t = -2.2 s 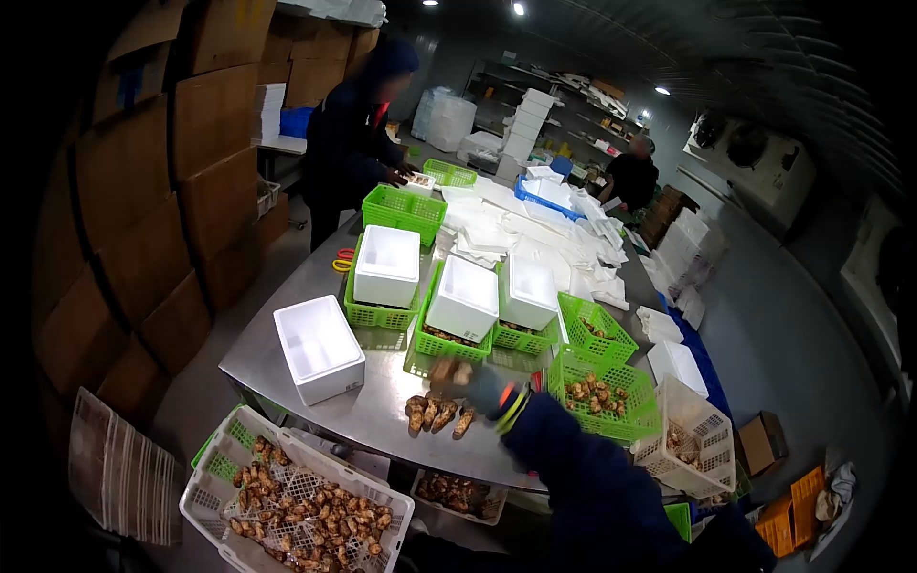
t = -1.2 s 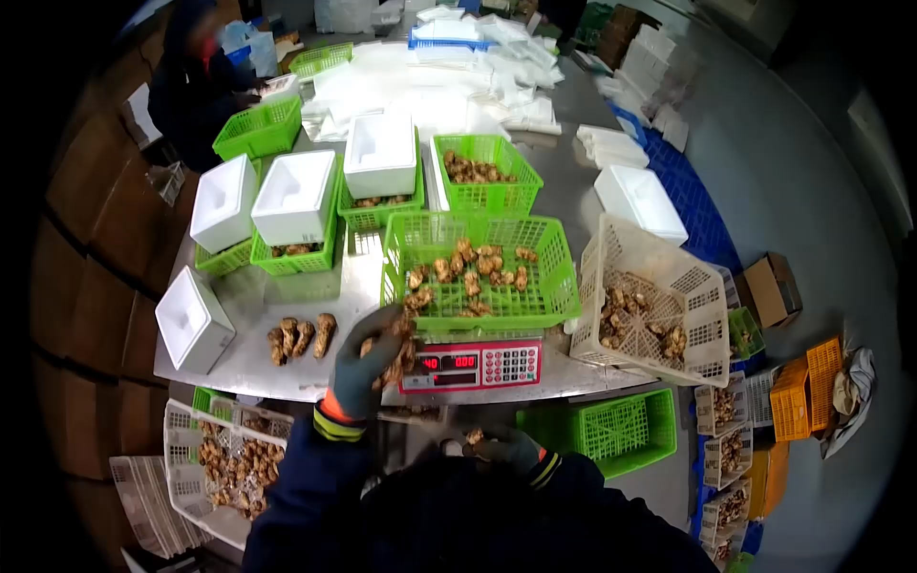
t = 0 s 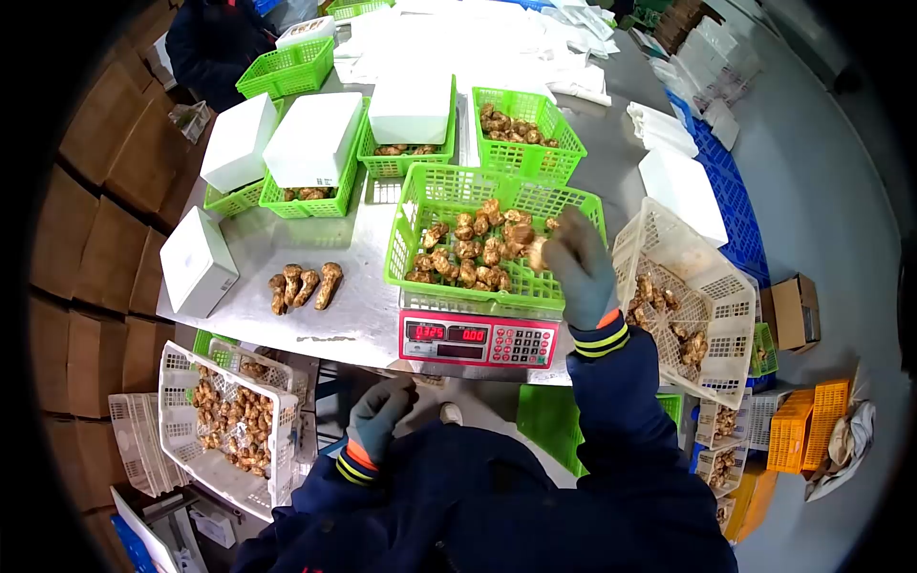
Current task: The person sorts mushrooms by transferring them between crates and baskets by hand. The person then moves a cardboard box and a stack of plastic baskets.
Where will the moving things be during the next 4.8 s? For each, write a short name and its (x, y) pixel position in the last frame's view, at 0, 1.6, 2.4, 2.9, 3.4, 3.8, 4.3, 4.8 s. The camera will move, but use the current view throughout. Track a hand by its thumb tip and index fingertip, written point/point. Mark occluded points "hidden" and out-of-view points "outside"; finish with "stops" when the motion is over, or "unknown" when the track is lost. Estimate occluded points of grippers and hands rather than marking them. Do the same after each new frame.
small brown mushroom: hidden hidden hidden (682, 290) (675, 231) hidden hidden hidden
left hand: (397, 396)/(403, 383) (430, 405)/(434, 409) (402, 403)/(403, 399) (417, 408)/(416, 401) (429, 413)/(429, 405) (417, 420)/(418, 413) (410, 419)/(410, 407) (431, 421)/(430, 408)
right hand: (557, 253)/(567, 218) (736, 337)/(738, 321) (693, 329)/(699, 324) (678, 294)/(679, 279) (687, 253)/(683, 224) (709, 300)/(707, 294) (684, 315)/(684, 309) (693, 324)/(701, 321)

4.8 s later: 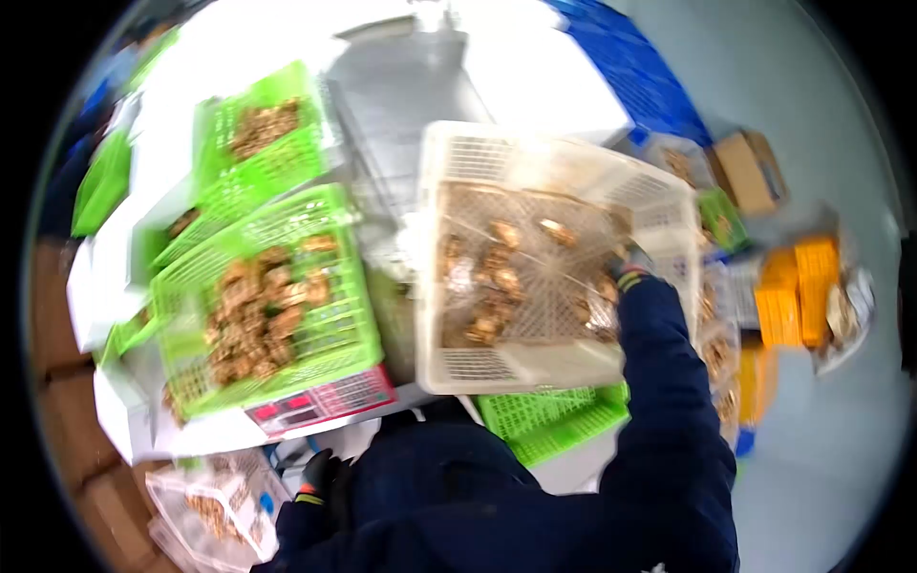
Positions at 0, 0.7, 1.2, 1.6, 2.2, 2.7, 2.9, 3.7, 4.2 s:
small brown mushroom: hidden (613, 244) (242, 296) hidden hidden hidden hidden hidden hidden
small brown mushroom: hidden hidden hidden hidden hidden hidden (601, 294) (615, 241) (514, 272)
left hand: (338, 466)/(332, 453) (328, 450)/(333, 446) (321, 462)/(326, 461) (323, 464)/(329, 463) (319, 454)/(325, 451) (337, 461)/(330, 447) stops
right hand: (610, 252)/(622, 242) (625, 223)/(606, 195) (236, 316)/(222, 276) (178, 342)/(182, 314) (404, 279)/(397, 249) (601, 286)/(595, 265) (611, 292)/(611, 289) (613, 247)/(610, 225) (504, 291)/(515, 277)

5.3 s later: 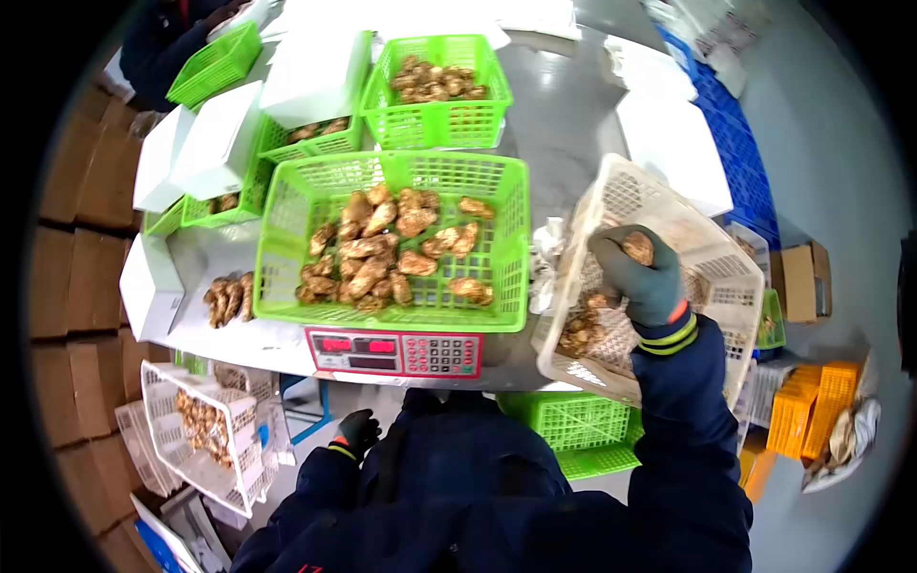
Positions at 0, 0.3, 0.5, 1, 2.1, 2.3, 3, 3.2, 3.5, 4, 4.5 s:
green plastic basket of small mushrooms: (393, 241) (393, 241) (393, 241) (393, 241) (393, 241) (393, 241) (393, 241) (393, 241) (393, 241) (388, 241) (330, 246)
small brown mushroom: (638, 249) (619, 246) (558, 218) (445, 213) (445, 213) (445, 213) (445, 213) (445, 213) (445, 213) hidden hidden
small brown mushroom: hidden hidden hidden hidden (664, 264) (649, 250) (415, 302) (415, 302) (415, 302) (415, 302) hidden
left hand: (373, 417)/(373, 411) (371, 415)/(372, 412) (371, 415)/(373, 413) (370, 428)/(367, 413) (369, 410)/(371, 407) (364, 411)/(367, 411) (359, 421)/(360, 423) (359, 420)/(361, 421) (361, 418)/(364, 419) (323, 407)/(323, 398) (154, 319)/(132, 305)
right hand: (602, 248)/(602, 247) (586, 255)/(583, 224) (528, 246)/(533, 190) (612, 281)/(609, 264) (677, 271)/(647, 254) (661, 253)/(633, 248) (545, 247)/(534, 224) (557, 268)/(543, 243) (571, 282)/(560, 259) (508, 256)/(511, 225) (452, 301)/(446, 277)

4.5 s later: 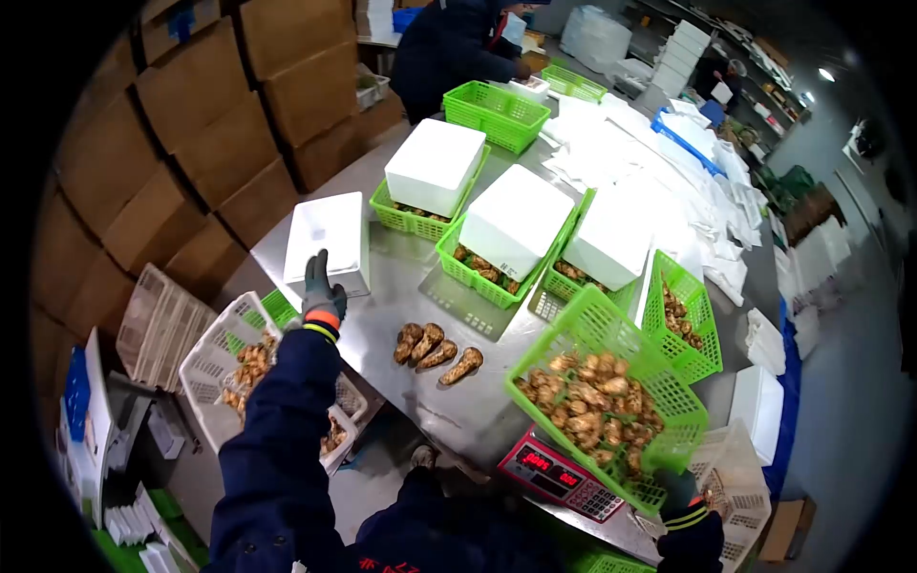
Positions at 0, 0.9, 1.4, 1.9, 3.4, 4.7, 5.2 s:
green plastic basket of small mushrooms: (605, 398) (381, 292) (349, 261) (340, 273) hidden hidden hidden
white foam box: (328, 245) (344, 266) (343, 230) (343, 230) hidden hidden hidden
white crate of small mushrooms: (258, 384) (258, 384) (259, 397) (277, 403) outside outside outside
left hand: (333, 287)/(322, 251) (246, 255)/(275, 247) (195, 381)/(187, 356) (242, 472)/(238, 464) outside outside outside
right hand: (660, 472)/(655, 456) (406, 310)/(412, 301) (386, 284)/(386, 285) (402, 422)/(400, 426) outside outside outside

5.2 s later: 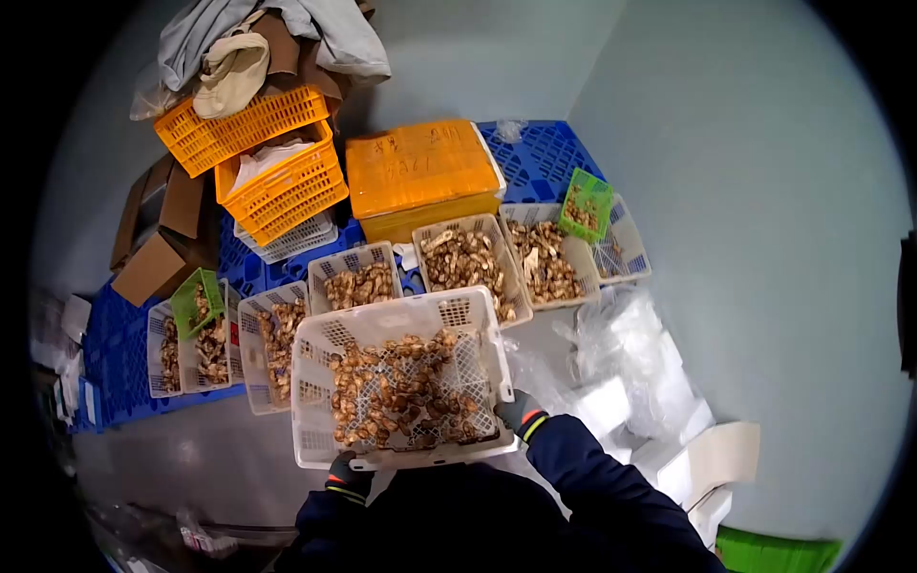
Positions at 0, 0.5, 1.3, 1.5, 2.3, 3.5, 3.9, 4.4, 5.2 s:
white crate of small mushrooms: (403, 378) (452, 270) (472, 247) stops
green plastic basket of large mushrooms: (196, 302) (196, 302) (196, 302) (196, 302) (196, 302) (162, 368) (164, 513) outside (181, 549)
large brown mushroom: hidden hidden hidden hidden hidden hidden (166, 506) (166, 506) (183, 494)
left hand: (370, 460)/(370, 455) (429, 311)/(425, 310) (398, 349)/(402, 347) (316, 412)/(313, 394) (245, 475)/(248, 461) (230, 493)/(234, 493) (224, 572)/(219, 559) outside outside/(230, 571)
right hand: (495, 405)/(498, 398) (535, 302)/(534, 301) (424, 309)/(417, 309) (288, 389)/(277, 411) (200, 443)/(204, 453) (193, 347)/(195, 347) (155, 442)/(163, 443) outside/(196, 570) (149, 524)/(156, 529)

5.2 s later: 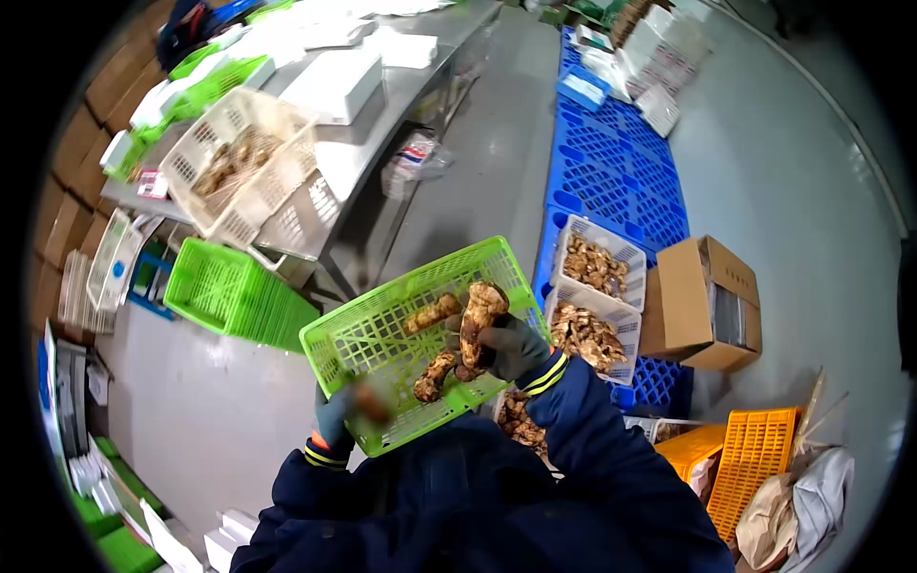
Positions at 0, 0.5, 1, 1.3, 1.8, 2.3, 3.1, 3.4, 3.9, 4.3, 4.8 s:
green plastic basket of large mushrooms: (423, 345) (558, 255) (541, 160) (526, 142) (469, 125) (324, 292) (153, 421) (123, 428) (80, 383) (68, 311) (82, 263)
stack of empty green baskets: (236, 294) (236, 294) (236, 294) (236, 294) (236, 294) (236, 294) (236, 294) (236, 294) (253, 288) (257, 288) (254, 296)
large brown mushroom: (480, 321) (551, 265) (523, 210) stops
large dark-capped mushroom: (507, 360) (507, 360) (507, 360) (531, 246) (483, 162) (345, 271) (249, 386) (228, 393) (214, 315) stops
left hand: (357, 390)/(362, 375) (474, 291)/(488, 306) (471, 183)/(482, 192) (462, 153)/(461, 152) (429, 179)/(412, 178) (365, 385)/(340, 379) (202, 495)/(201, 481) (159, 489)/(158, 478) (99, 437)/(103, 431) (73, 367)/(83, 364) (78, 313)/(84, 309)
right hand: (486, 334)/(468, 307) (582, 265)/(587, 236) (561, 219)/(565, 211) (543, 208)/(541, 206) (493, 112)/(486, 122) (315, 196)/(303, 235) (158, 394)/(136, 375) (127, 402)/(118, 387) (200, 321)/(201, 304) (204, 322)/(209, 311) (198, 323)/(203, 316)

